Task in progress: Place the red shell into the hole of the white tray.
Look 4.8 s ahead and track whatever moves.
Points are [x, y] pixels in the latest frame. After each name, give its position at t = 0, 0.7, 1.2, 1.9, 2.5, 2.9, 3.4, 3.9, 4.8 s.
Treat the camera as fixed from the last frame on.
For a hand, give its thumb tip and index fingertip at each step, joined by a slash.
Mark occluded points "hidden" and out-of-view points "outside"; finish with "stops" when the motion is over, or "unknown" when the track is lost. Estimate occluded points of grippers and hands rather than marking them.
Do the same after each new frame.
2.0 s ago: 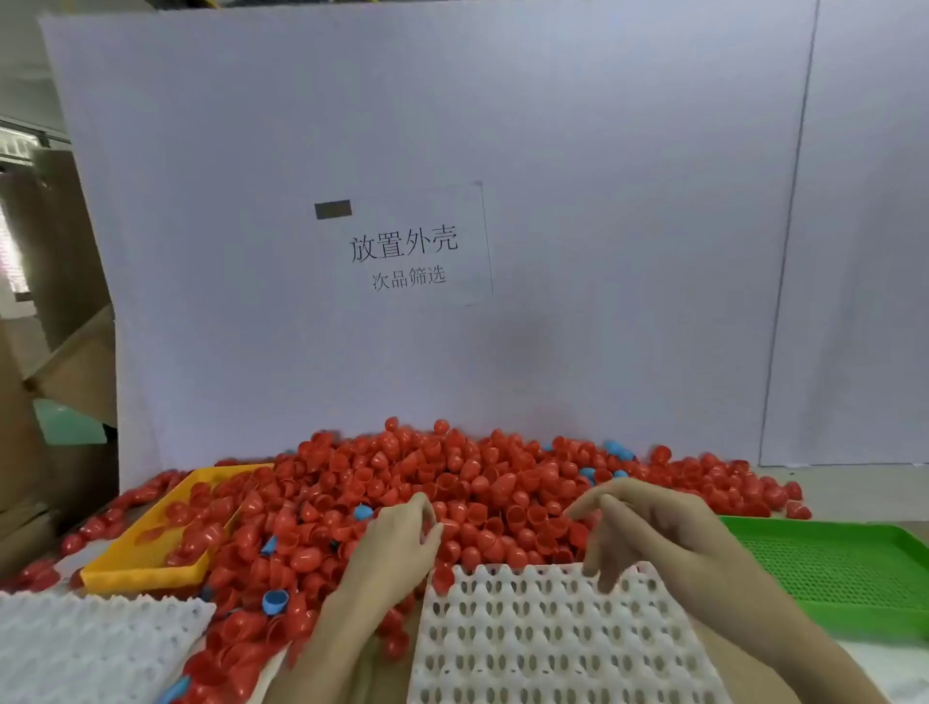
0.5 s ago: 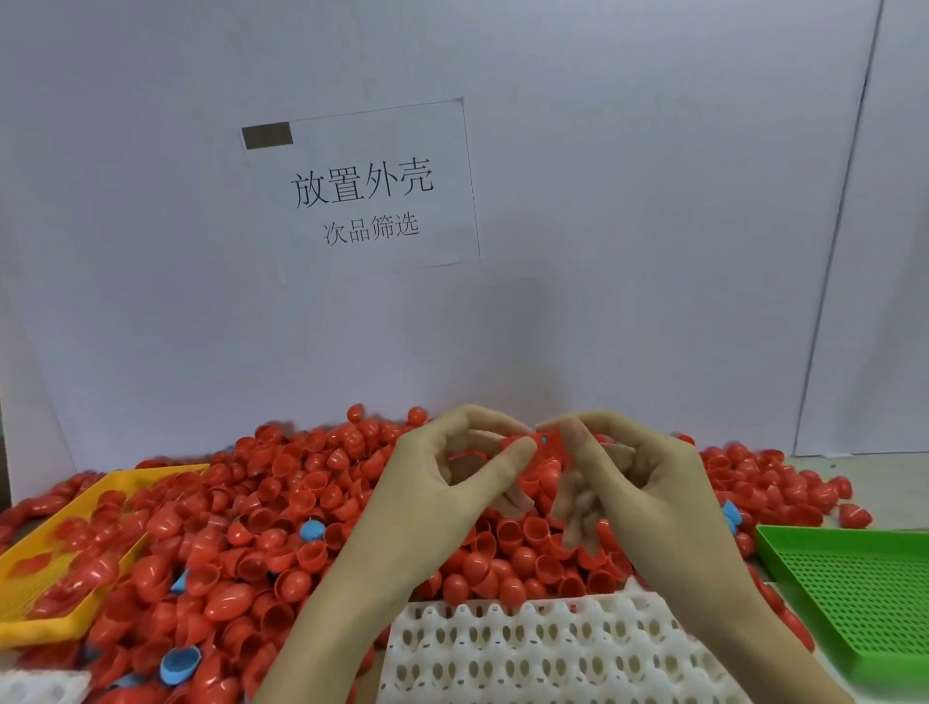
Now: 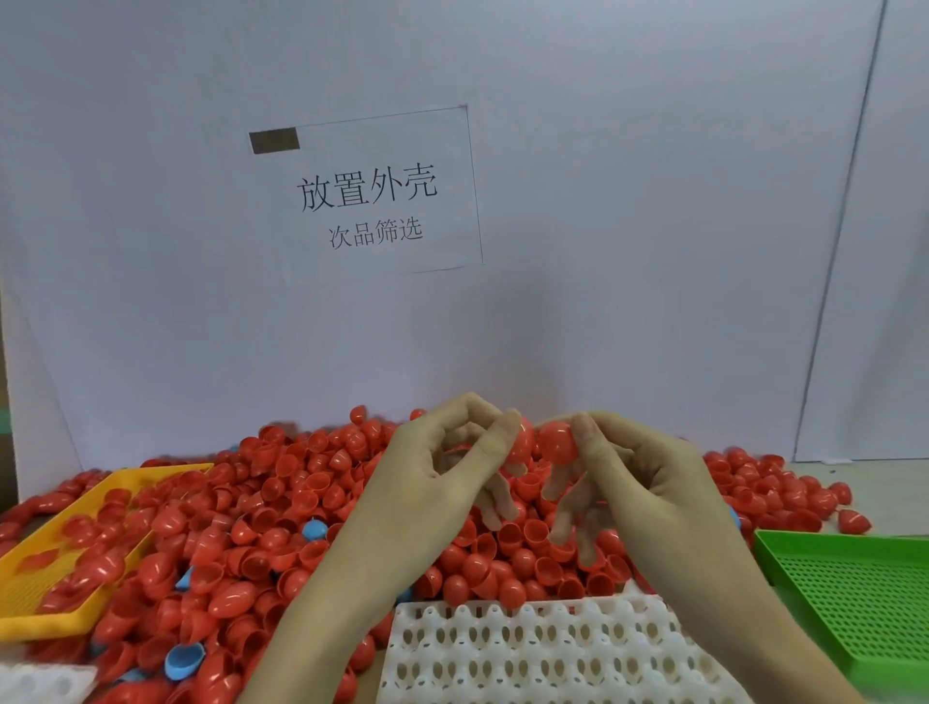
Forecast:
red plastic shell: [537, 441] [438, 614] [432, 625] [423, 640] [423, 640] [423, 640] hidden hidden hidden
red plastic shell: hidden hidden hidden hidden [474, 539] [534, 523] [547, 527] [500, 594] [499, 597]
left hand: [519, 417]/[522, 455] [471, 613]/[437, 622] [459, 617]/[442, 628] [435, 597]/[437, 599] [423, 580]/[416, 613] [428, 581]/[421, 612] [463, 610]/[468, 542] [507, 610]/[510, 569] [481, 572]/[486, 572]
right hand: [577, 418]/[540, 450] [546, 647]/[506, 587] [558, 665]/[522, 607] [549, 586]/[523, 572] [475, 549]/[466, 521] [533, 522]/[532, 497] [547, 524]/[543, 508] [527, 578]/[505, 569] [526, 570]/[497, 597]

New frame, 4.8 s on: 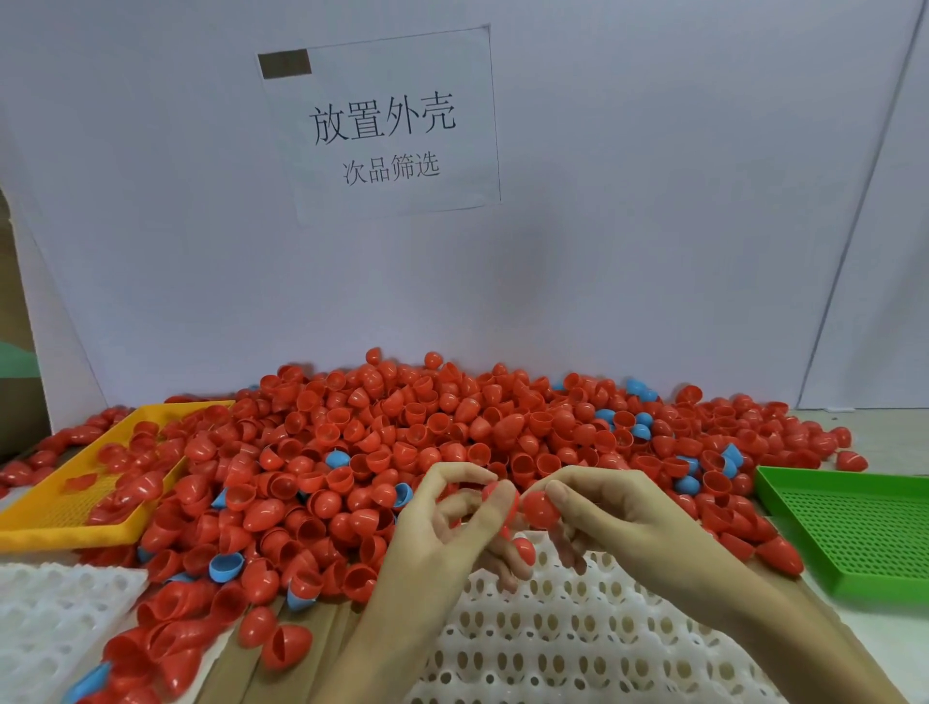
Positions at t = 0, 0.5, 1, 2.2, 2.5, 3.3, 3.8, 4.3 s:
red plastic shell: [523, 507] [505, 540] [513, 543] hidden hidden hidden hidden hidden
red plastic shell: hidden hidden hidden [520, 493] [521, 505] [511, 492] [521, 527] [502, 543]
left hand: [507, 483]/[509, 487] [475, 522]/[460, 525] [485, 562]/[473, 566] [499, 492]/[523, 509] [529, 517]/[510, 472] [537, 516]/[508, 482] [575, 565]/[533, 499] [450, 490]/[453, 505]
right hand: [548, 484]/[520, 508] [545, 543]/[499, 530] [525, 565]/[505, 556] [550, 490]/[527, 480] [547, 502]/[530, 487] [553, 491]/[532, 467] [528, 520]/[529, 514] [508, 524]/[497, 519]

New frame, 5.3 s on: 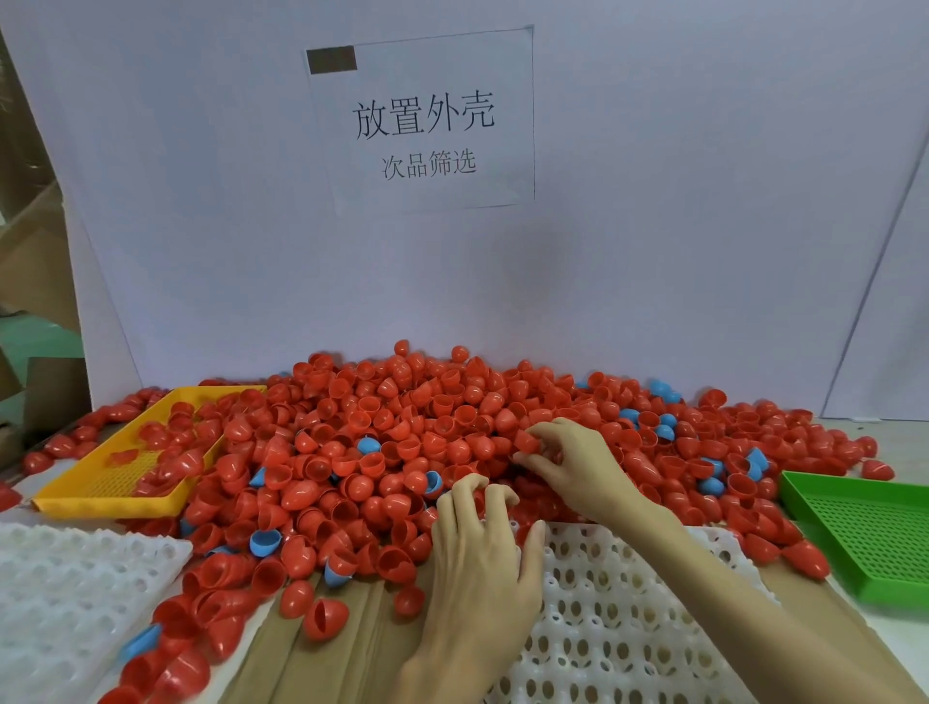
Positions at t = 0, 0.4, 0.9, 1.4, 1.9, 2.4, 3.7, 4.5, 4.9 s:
red plastic shell: [528, 443] [600, 498] [589, 503] [613, 526] [610, 500] [611, 508] [558, 533] stops
red plastic shell: hidden hidden hidden hidden hidden hidden hidden [582, 460] [541, 501]
left hand: [542, 524]/[525, 499] [579, 510]/[572, 473] [570, 501]/[550, 478] [593, 503]/[582, 482] [567, 492]/[576, 487] [609, 537]/[593, 506] [576, 574]/[514, 599] [574, 560]/[515, 594] [594, 518]/[552, 467]
right hand: [518, 453]/[525, 454] [582, 519]/[572, 505] [595, 533]/[584, 476] [610, 526]/[600, 514] [652, 484]/[624, 505] [623, 516]/[609, 494] [557, 499]/[555, 503] [593, 474]/[586, 450] [595, 545]/[580, 519]

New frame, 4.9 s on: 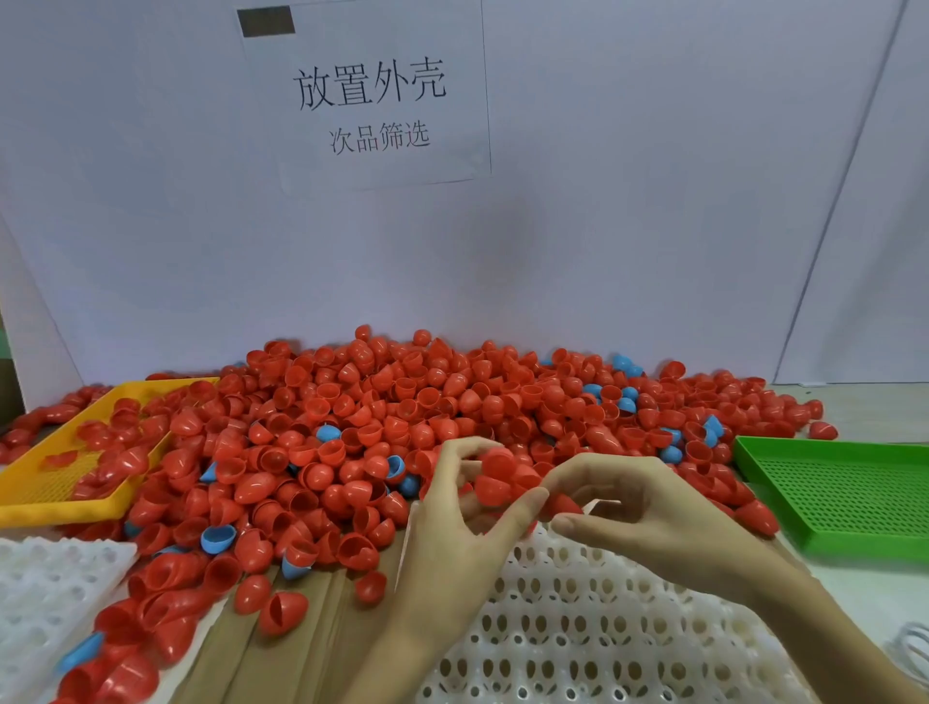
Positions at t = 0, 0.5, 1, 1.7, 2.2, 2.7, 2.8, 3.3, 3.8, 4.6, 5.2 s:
red plastic shell: [498, 478] [481, 481] [471, 478] [504, 487] [529, 502] [541, 533] [546, 513] [551, 513] [542, 507] [535, 480] [535, 480]
red plastic shell: hidden hidden hidden hidden hidden hidden hidden hidden hidden [552, 432] [582, 430]
left hand: [549, 491]/[508, 443] [521, 483]/[489, 445] [503, 473]/[492, 466] [492, 467]/[503, 457] [507, 453]/[524, 490] [540, 487]/[556, 490] [522, 470]/[537, 487] [599, 609]/[523, 621] [578, 582]/[512, 605] [562, 542]/[507, 561] [551, 501]/[509, 545]
right hand: [552, 518]/[537, 494] [580, 428]/[571, 414] [550, 467]/[542, 448] [547, 465]/[509, 418] [551, 510]/[538, 488] [546, 543]/[531, 519] [563, 519]/[549, 506] [545, 497]/[537, 491] [535, 497]/[530, 494] [559, 443]/[548, 421] [588, 428]/[577, 415]

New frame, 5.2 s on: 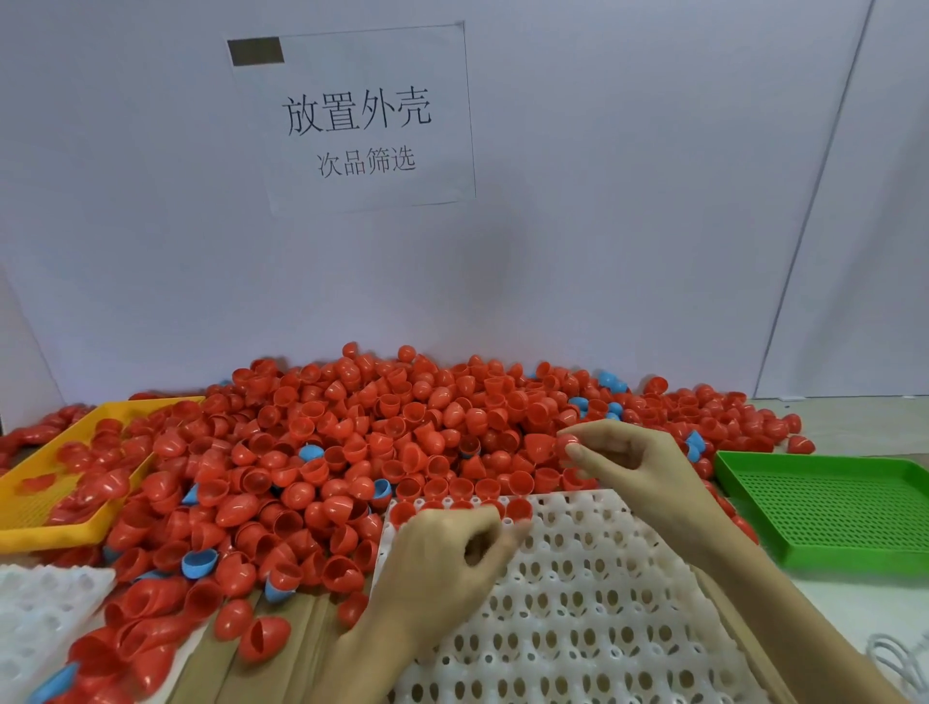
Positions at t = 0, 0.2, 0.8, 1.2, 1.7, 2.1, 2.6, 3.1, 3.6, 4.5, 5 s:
red plastic shell: [563, 449] [519, 494] [512, 481] [524, 493] [548, 486] [516, 494] [528, 505] [546, 501] stops
red plastic shell: hidden hidden hidden hidden hidden hidden hidden hidden hidden [574, 436] [563, 513]
left hand: [532, 520]/[492, 565] [529, 507]/[491, 452] [494, 479]/[497, 471] [516, 501]/[513, 494] [551, 564]/[544, 571] [500, 495]/[512, 487] [521, 503]/[524, 503] [559, 571]/[564, 605] [561, 577]/[564, 609] [557, 574]/[563, 607] [575, 571]/[539, 516]
right hand: [569, 446]/[558, 433] [540, 488]/[529, 483] [563, 446]/[538, 497] [528, 505]/[524, 481] [555, 488]/[548, 474] [542, 486]/[523, 473] [533, 507]/[525, 484] [553, 492]/[536, 480] [542, 491]/[534, 475] [577, 439]/[571, 422] [569, 482]/[555, 477]

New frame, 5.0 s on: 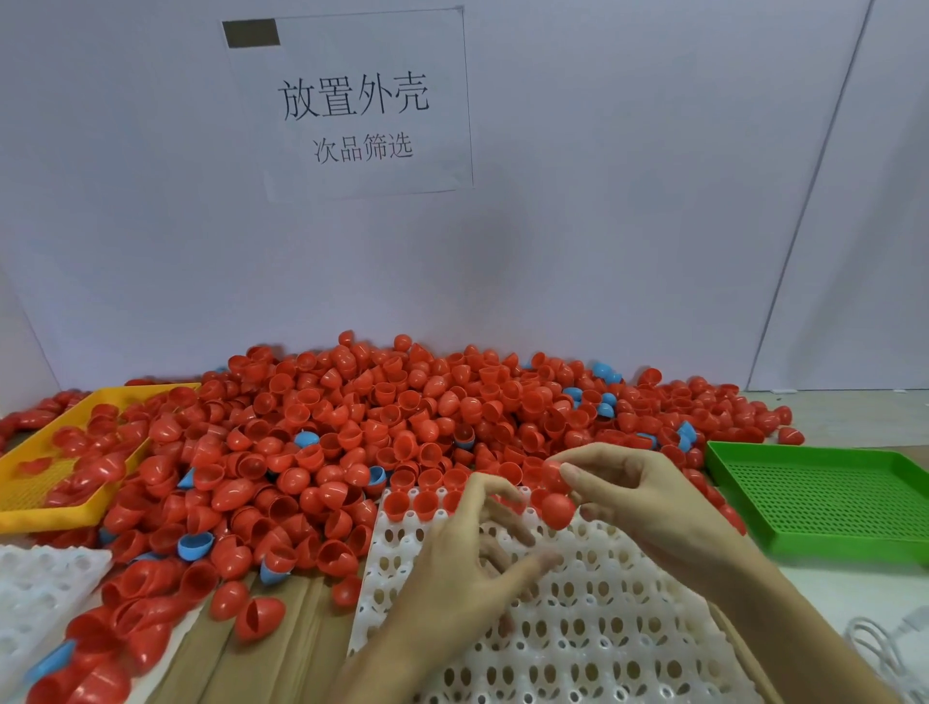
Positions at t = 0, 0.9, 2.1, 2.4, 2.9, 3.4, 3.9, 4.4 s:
red plastic shell: [552, 496] [534, 496] [588, 470] [567, 478] [565, 489] [565, 489] [565, 489] hidden
red plastic shell: hidden hidden hidden hidden hidden hidden [547, 406] [548, 516]
left hand: [564, 554]/[529, 501] [518, 489]/[523, 485] [543, 545]/[544, 573] [546, 548]/[546, 585] [546, 548]/[547, 590] [545, 544]/[547, 590] [537, 536]/[542, 563] [542, 523]/[529, 500]
right hand: [560, 468]/[546, 463] [535, 478]/[543, 549] [593, 468]/[588, 456] [572, 470]/[560, 463] [569, 471]/[562, 447] [534, 410]/[496, 377] [543, 419]/[532, 391] [551, 519]/[531, 491]

